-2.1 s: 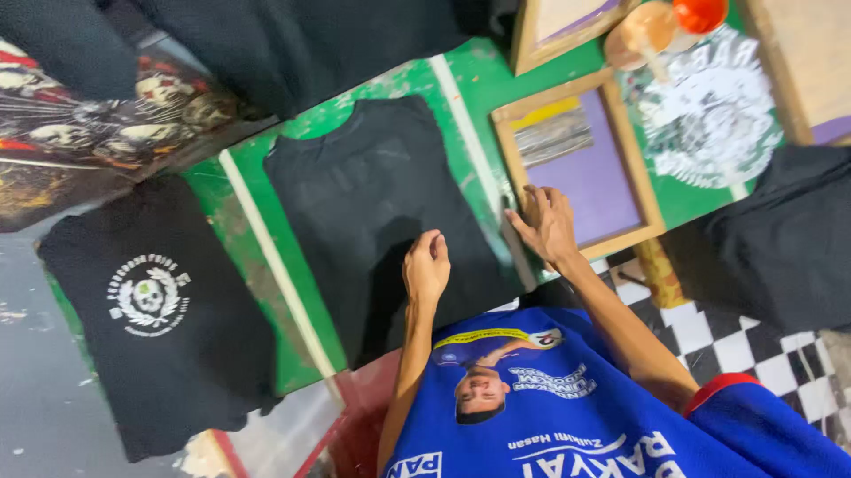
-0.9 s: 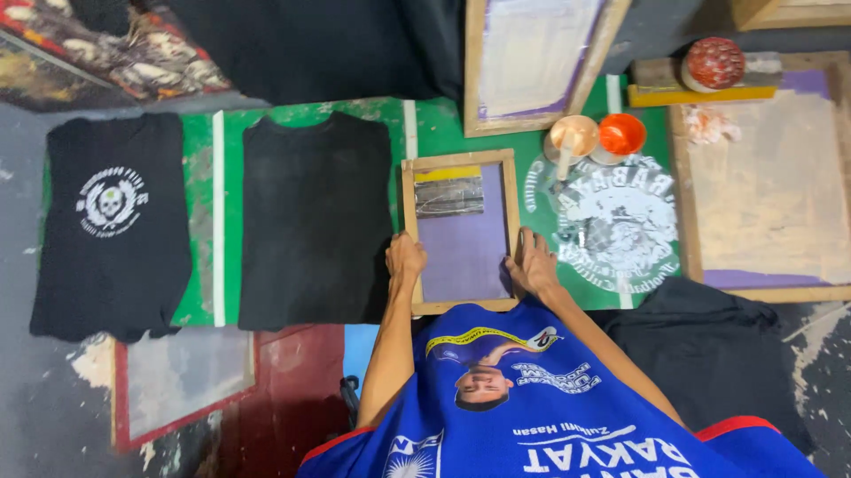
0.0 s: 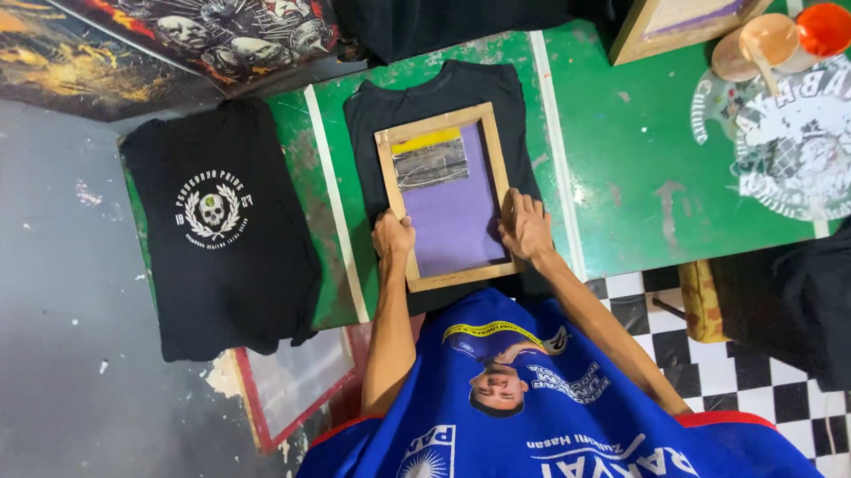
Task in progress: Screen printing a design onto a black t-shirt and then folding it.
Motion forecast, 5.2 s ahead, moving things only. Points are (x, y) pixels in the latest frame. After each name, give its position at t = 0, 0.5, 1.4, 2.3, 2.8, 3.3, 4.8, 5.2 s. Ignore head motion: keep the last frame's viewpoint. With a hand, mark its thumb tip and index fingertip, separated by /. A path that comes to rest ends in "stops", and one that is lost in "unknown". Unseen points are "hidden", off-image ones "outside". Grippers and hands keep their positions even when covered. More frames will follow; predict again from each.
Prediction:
squeegee with yellow blade: (429, 157) (434, 158) (441, 156) (444, 181) (448, 210) (440, 149) (448, 211) (450, 215)
left hand: (405, 219)/(395, 217) (428, 185)/(433, 142) (436, 168)/(446, 140) (436, 192)/(446, 164) (441, 224)/(453, 195) (433, 159)/(445, 134) (440, 219)/(447, 195) (442, 230)/(450, 197)
right hand: (499, 227)/(512, 190) (501, 203)/(502, 180) (500, 204)/(501, 182) (497, 194)/(499, 173) (498, 194)/(500, 172) (495, 195)/(498, 175) (495, 202)/(497, 178) (495, 203)/(496, 180)

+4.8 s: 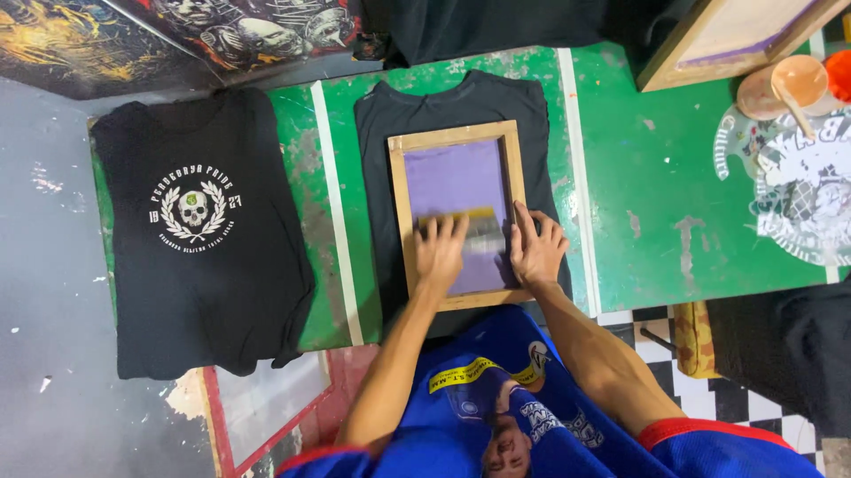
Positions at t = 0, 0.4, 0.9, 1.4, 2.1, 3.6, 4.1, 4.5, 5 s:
small wooden screen frame with purple mesh: (460, 214) (460, 217) (458, 218) (457, 218) (459, 219) (463, 227) (456, 229) (454, 235) (449, 235)
squeegee with yellow blade: (459, 232) (462, 237) (457, 176) (464, 284) (460, 171) (443, 191) stops
left hand: (453, 243)/(464, 219) (456, 256)/(467, 221) (449, 193)/(463, 164) (457, 299)/(471, 268) (454, 186)/(466, 160) (450, 275)/(450, 243) (453, 317)/(445, 303) (441, 332)/(441, 315) (434, 330)/(436, 312)
right hand: (514, 229)/(517, 204) (514, 231)/(517, 207) (512, 232)/(516, 209) (512, 230)/(515, 208) (514, 231)/(517, 209) (513, 236)/(515, 212) (508, 306)/(508, 290) (512, 321)/(509, 292) (510, 322)/(513, 292)

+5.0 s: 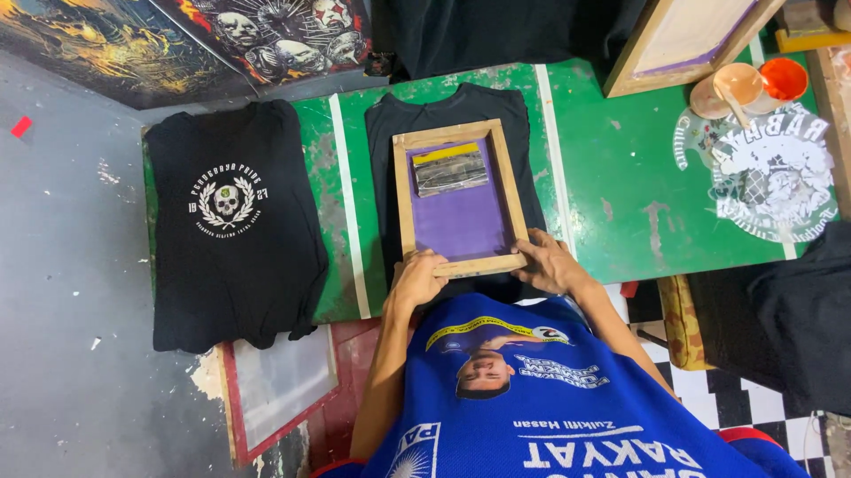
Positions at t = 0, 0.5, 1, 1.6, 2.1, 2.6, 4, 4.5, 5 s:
squeegee with yellow blade: (449, 170) (449, 170) (449, 170) (449, 170) (448, 167) (451, 162) (448, 161) (451, 199) (447, 197)
left hand: (446, 282)/(448, 267) (444, 276)/(447, 261) (450, 280)/(448, 268) (441, 214)/(439, 187) (444, 187)/(460, 156) (449, 174)/(463, 150) (446, 177)/(458, 148) (450, 212)/(460, 183) (454, 222)/(456, 180)
right hand: (514, 278)/(517, 253) (513, 274)/(516, 249) (509, 275)/(508, 254) (497, 201)/(511, 178) (500, 189)/(502, 171) stops

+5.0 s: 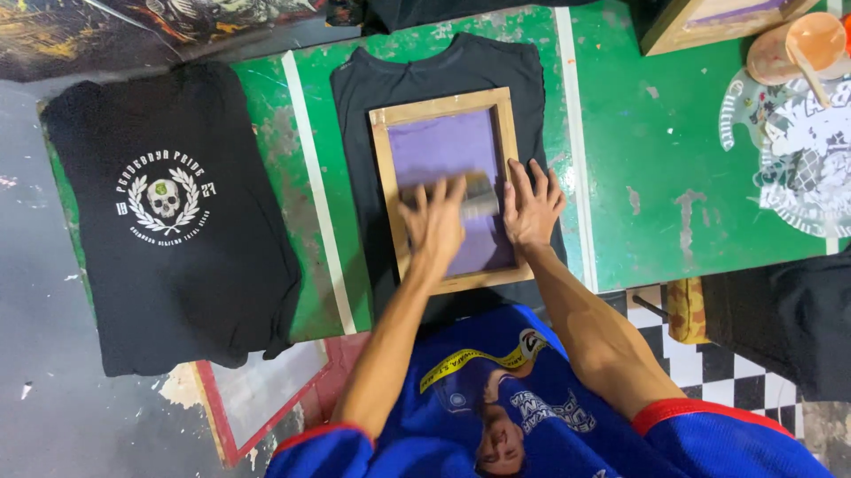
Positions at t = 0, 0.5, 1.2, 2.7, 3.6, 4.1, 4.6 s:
squeegee with yellow blade: (449, 198) (445, 166) (443, 151) (448, 166) (449, 156) (434, 168) (434, 168)
left hand: (458, 229)/(461, 180) (446, 188)/(456, 151) (446, 172)/(459, 136) (449, 185)/(460, 149) (445, 179)/(462, 137) (472, 279)/(447, 251) (455, 290)/(442, 276)
right hand: (508, 185)/(512, 161) (506, 185)/(511, 162) (508, 184)/(512, 159) (510, 185)/(516, 161) (509, 185)/(516, 161) (509, 189)/(514, 165) (507, 286)/(505, 256)

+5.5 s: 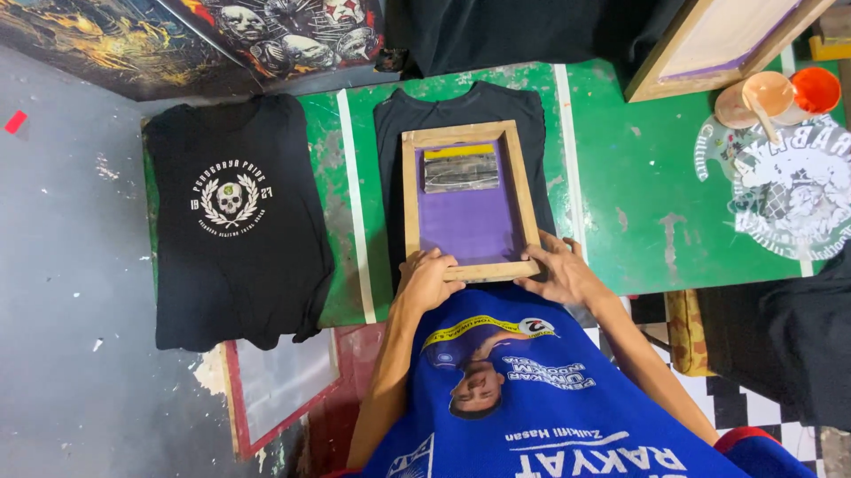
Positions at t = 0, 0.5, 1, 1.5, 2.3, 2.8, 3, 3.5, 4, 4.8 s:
small wooden screen frame with purple mesh: (468, 200) (466, 196) (469, 217) (458, 183) (462, 197) stops
squeegee with yellow blade: (461, 169) (461, 169) (461, 169) (461, 169) (454, 147) (461, 218) (465, 238) (460, 153) (465, 245) (457, 152)
left hand: (463, 287)/(454, 271) (462, 280)/(452, 265) (463, 300)/(458, 286) (453, 224)/(444, 208) (449, 175)/(459, 146) (457, 241)/(465, 215) (464, 264)/(468, 236) (456, 176)/(462, 150) (461, 272)/(467, 242) (452, 179)/(458, 151)
right hand: (517, 286)/(525, 260) (515, 280)/(523, 254) (516, 301)/(518, 277) (493, 202)/(514, 181) (509, 198)/(512, 180) stops

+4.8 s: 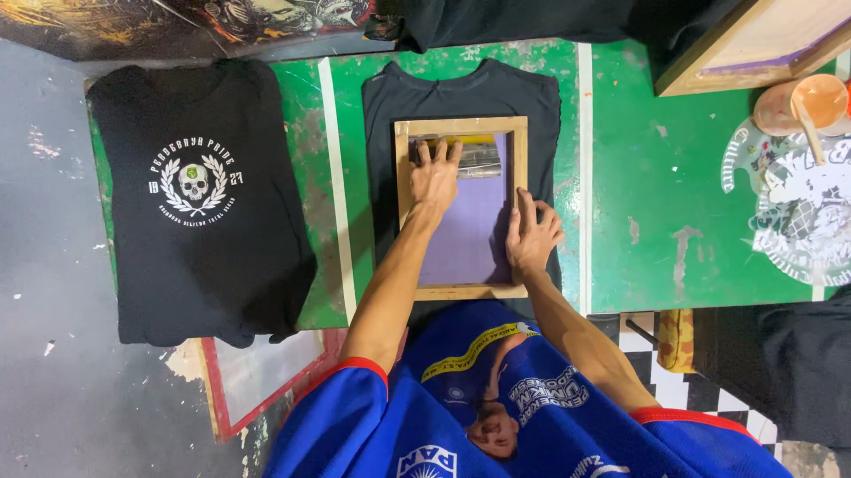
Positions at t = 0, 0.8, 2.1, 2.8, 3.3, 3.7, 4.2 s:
squeegee with yellow blade: (457, 155) (459, 266) (463, 276) (462, 167) (465, 277) (458, 197) (454, 202)
left hand: (450, 175)/(458, 145) (448, 281)/(460, 251) (454, 289)/(460, 260) (454, 176)/(461, 155) (453, 288)/(462, 264) (443, 211)/(457, 186) (456, 303)/(448, 272)
right hand: (514, 211)/(521, 190) (514, 211)/(520, 191) (514, 211)/(521, 190) (514, 211)/(521, 191) (513, 208)/(520, 188) (512, 211)/(520, 189) (491, 315)/(497, 277)

